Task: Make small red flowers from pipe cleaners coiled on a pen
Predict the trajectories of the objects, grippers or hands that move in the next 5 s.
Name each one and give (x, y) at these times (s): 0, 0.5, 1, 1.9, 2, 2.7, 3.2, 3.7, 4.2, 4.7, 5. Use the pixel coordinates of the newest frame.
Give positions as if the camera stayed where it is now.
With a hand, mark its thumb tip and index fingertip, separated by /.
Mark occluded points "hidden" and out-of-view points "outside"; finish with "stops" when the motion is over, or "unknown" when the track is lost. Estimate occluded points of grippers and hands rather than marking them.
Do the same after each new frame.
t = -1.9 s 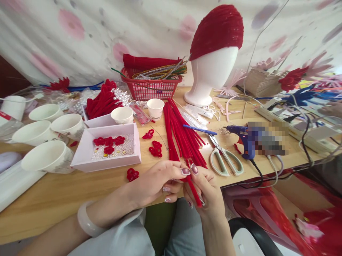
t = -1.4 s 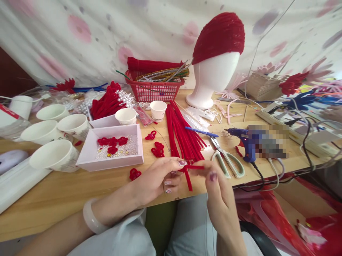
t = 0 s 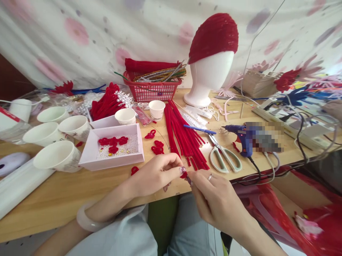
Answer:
red pipe cleaner flower on thin wire: (184, 175) (182, 167) (183, 167) (186, 166) (185, 169) (184, 161) (186, 162) (182, 162) stops
left hand: (188, 169)/(181, 176) (183, 169)/(184, 166) (177, 165)/(183, 173) (187, 163)/(189, 160) (188, 165)/(190, 166) (175, 160)/(184, 151) (178, 161)/(193, 158) (175, 159)/(184, 160) (174, 160)/(181, 155) (178, 163)/(179, 165) (176, 161)/(176, 164)
right hand: (196, 183)/(190, 192) (186, 169)/(191, 183) (184, 167)/(188, 180) (192, 171)/(187, 180) (191, 175)/(189, 188) (187, 166)/(181, 154) (188, 169)/(184, 158) (184, 166)/(179, 158) (182, 168)/(173, 153) (180, 164)/(170, 150) (181, 163)/(172, 150)

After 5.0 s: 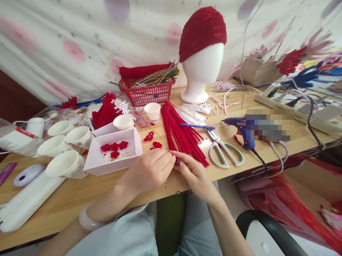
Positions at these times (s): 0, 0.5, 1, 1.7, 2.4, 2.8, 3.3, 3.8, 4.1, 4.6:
red pipe cleaner flower on thin wire: (177, 163) (176, 162) (178, 160) (179, 157) (177, 158) (178, 161) (180, 162) (181, 162) (182, 160) (187, 163)
left hand: (170, 160)/(172, 163) (174, 156)/(172, 164) (178, 151)/(176, 159) (179, 157)/(176, 162) (174, 157)/(175, 162) (174, 161)/(178, 166) (173, 164)/(176, 169) (178, 161)/(174, 166) (177, 161)/(175, 168) (184, 169)/(181, 174)
right hand: (177, 161)/(167, 150) (178, 167)/(170, 145) (183, 163)/(175, 150) (181, 161)/(175, 149) (181, 163)/(174, 151) (181, 162)/(173, 152) (181, 163)/(171, 155) (182, 165)/(170, 152) (184, 161)/(174, 158) (184, 155)/(188, 169)

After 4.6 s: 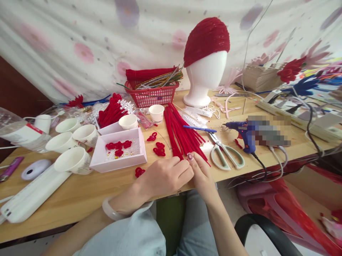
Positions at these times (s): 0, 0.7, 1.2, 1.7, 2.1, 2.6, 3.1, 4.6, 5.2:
red pipe cleaner flower on thin wire: (190, 164) (188, 166) (192, 165) (193, 163) (188, 160) (183, 166) (180, 170) (188, 169) (183, 165)
left hand: (187, 169)/(184, 173) (185, 165)/(184, 174) (191, 163)/(186, 166) (192, 161)/(189, 167) (186, 155)/(184, 162) (184, 157)/(176, 170) (182, 161)/(171, 173) (189, 164)/(181, 174) (185, 159)/(179, 172)
right hand: (188, 156)/(190, 169) (189, 154)/(188, 167) (197, 154)/(192, 164) (197, 150)/(191, 163) (191, 161)/(193, 154) (188, 167)/(190, 167) (187, 175)/(181, 174) (190, 169)/(193, 183) (189, 170)/(185, 172)

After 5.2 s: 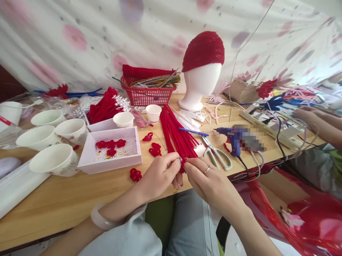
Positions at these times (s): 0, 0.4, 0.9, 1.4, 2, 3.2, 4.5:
red pipe cleaner flower on thin wire: (183, 166) (183, 169) (183, 166) (181, 169) (184, 166) (188, 163) (190, 175)
left hand: (184, 160)/(178, 173) (182, 162)/(175, 177) (185, 156)/(176, 173) (177, 160)/(172, 175) (179, 157)/(169, 175) (190, 165)/(183, 175) (198, 177)/(186, 179)
right hand: (189, 171)/(183, 173) (187, 172)/(189, 185) (185, 169)/(187, 181) (183, 166)/(193, 189) (194, 161)/(190, 182) (188, 169)/(190, 182) (190, 177)/(194, 193)

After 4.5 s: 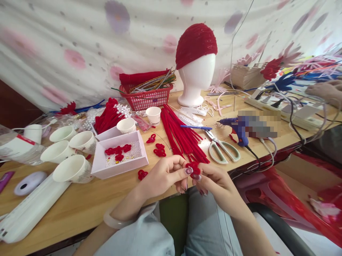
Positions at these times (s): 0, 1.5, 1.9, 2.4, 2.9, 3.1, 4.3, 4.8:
red pipe cleaner flower on thin wire: (193, 170) (186, 161) (187, 163) (190, 162) (188, 159) (189, 162) (190, 162) (192, 155)
left hand: (199, 171)/(190, 175) (184, 155)/(183, 162) (186, 155)/(186, 166) (189, 166)/(186, 168) (188, 162)/(186, 169) (185, 159)/(185, 170) (186, 162)/(185, 164) (190, 154)/(193, 164)
right hand: (193, 173)/(199, 188) (191, 153)/(186, 167) (189, 152)/(192, 168) (192, 152)/(195, 170) (194, 150)/(194, 171) (211, 146)/(198, 173) (194, 155)/(196, 174) (198, 150)/(197, 155)

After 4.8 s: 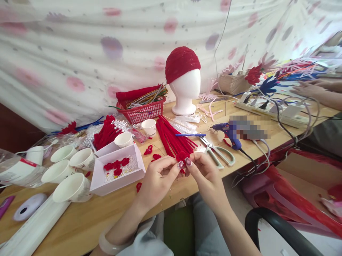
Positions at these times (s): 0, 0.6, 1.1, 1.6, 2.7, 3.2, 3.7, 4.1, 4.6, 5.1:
red pipe cleaner flower on thin wire: (184, 164) (183, 168) (186, 172) (183, 171) (176, 178) (178, 174) (179, 173) (179, 172) (175, 173) (171, 170)
left hand: (182, 163)/(186, 173) (180, 164)/(180, 175) (187, 169)/(183, 175) (184, 170)/(182, 175) (177, 164)/(173, 180) (176, 161)/(179, 180) (185, 171)/(183, 184) (177, 165)/(180, 179) (171, 165)/(169, 185) (171, 163)/(170, 179)
right hand: (188, 158)/(189, 163) (184, 160)/(188, 175) (185, 162)/(191, 180) (184, 161)/(188, 180) (178, 171)/(182, 186) (182, 164)/(184, 179) (183, 166)/(184, 180) (184, 167)/(182, 182) (177, 165)/(183, 182) (175, 167)/(175, 179)

